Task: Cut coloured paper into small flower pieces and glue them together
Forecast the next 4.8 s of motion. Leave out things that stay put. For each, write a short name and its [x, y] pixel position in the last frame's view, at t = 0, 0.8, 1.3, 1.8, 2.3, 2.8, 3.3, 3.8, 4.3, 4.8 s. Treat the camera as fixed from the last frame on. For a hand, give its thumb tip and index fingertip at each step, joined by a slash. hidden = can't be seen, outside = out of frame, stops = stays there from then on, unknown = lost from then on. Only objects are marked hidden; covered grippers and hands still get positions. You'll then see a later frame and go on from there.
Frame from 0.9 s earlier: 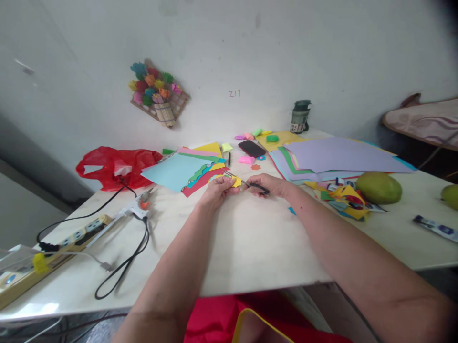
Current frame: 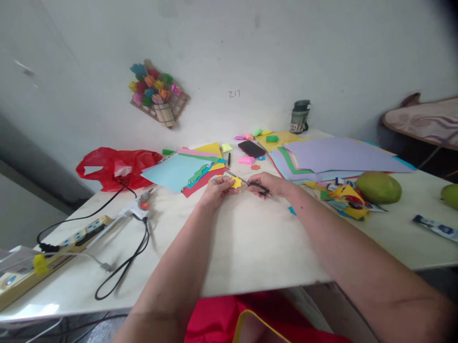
left hand: [235, 181]/[232, 182] [230, 177]/[228, 183] [232, 179]/[231, 179] [235, 182]/[235, 174] [235, 179]/[235, 175] [236, 181]/[233, 182] [235, 181]/[235, 182] [237, 184]/[235, 184] [234, 180]/[234, 181] [229, 176]/[233, 181]
right hand: [247, 190]/[247, 190] [249, 192]/[249, 187] [252, 194]/[250, 191] [248, 181]/[242, 182] [245, 183]/[245, 186] [246, 178]/[245, 182] [244, 179]/[244, 182] [244, 182]/[243, 185] stops

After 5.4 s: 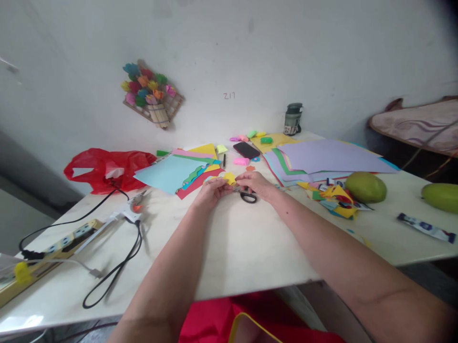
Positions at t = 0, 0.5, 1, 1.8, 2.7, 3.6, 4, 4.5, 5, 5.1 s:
black-handled scissors: [241, 193] [241, 193] [241, 193] [240, 190] [264, 191] stops
left hand: [227, 181]/[226, 181] [228, 182]/[228, 184] [227, 181]/[229, 183] [217, 180]/[219, 187] [228, 185]/[227, 194] [224, 174]/[227, 179] [231, 181]/[226, 176] [224, 175]/[226, 175] [229, 183]/[225, 183] [228, 182]/[225, 182]
right hand: [237, 182]/[235, 181] [237, 182]/[238, 183] [238, 183]/[239, 183] [243, 194]/[239, 189] [237, 182]/[236, 185] [235, 182]/[234, 180] [240, 180]/[235, 173] [237, 181]/[238, 183] [237, 180]/[236, 183] [238, 177]/[237, 181]

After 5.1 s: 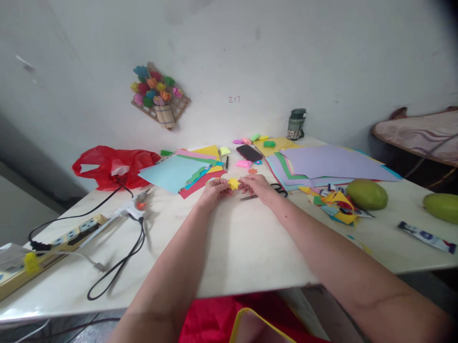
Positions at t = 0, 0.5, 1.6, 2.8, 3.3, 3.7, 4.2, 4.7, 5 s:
black-handled scissors: [266, 194] [266, 194] [264, 193] [261, 176] [251, 169] [247, 170] [243, 174] [245, 173] [246, 171]
small yellow paper flower: [233, 184] [236, 188] [226, 176] [222, 173] [229, 175] [233, 177] [232, 184] [229, 179] [233, 181]
left hand: [231, 184]/[227, 184] [234, 187]/[230, 187] [228, 178]/[223, 180] [222, 177]/[222, 177] [225, 179]/[228, 181] [231, 182]/[232, 181] [235, 183]/[230, 185] [229, 179]/[227, 182] [233, 183]/[228, 184]
right hand: [241, 179]/[239, 183] [236, 181]/[240, 185] [273, 192]/[260, 184] [258, 179]/[255, 175] [241, 176]/[248, 171] [238, 177]/[245, 170] [239, 184]/[240, 174] [235, 179]/[242, 173] [238, 179]/[242, 172]

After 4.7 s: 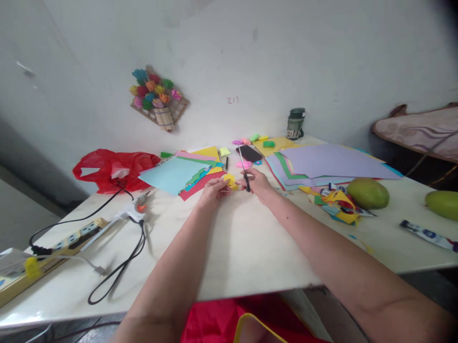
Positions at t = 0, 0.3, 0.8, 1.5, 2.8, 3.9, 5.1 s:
black-handled scissors: [245, 173] [245, 172] [250, 171] [248, 172] [251, 172] [218, 183] [215, 186]
small yellow paper flower: [229, 180] [232, 182] [234, 183] [233, 178] [220, 173] [216, 171] [214, 175]
left hand: [229, 180]/[227, 183] [233, 183]/[228, 185] [234, 186]/[230, 189] [232, 183]/[232, 186] [222, 175]/[220, 181] [213, 172]/[215, 177] [211, 177]/[217, 177]
right hand: [235, 180]/[242, 173] [238, 179]/[242, 172] [239, 171]/[244, 171] [236, 179]/[241, 170] [244, 177]/[248, 176] [232, 184]/[230, 189] [234, 183]/[239, 179]

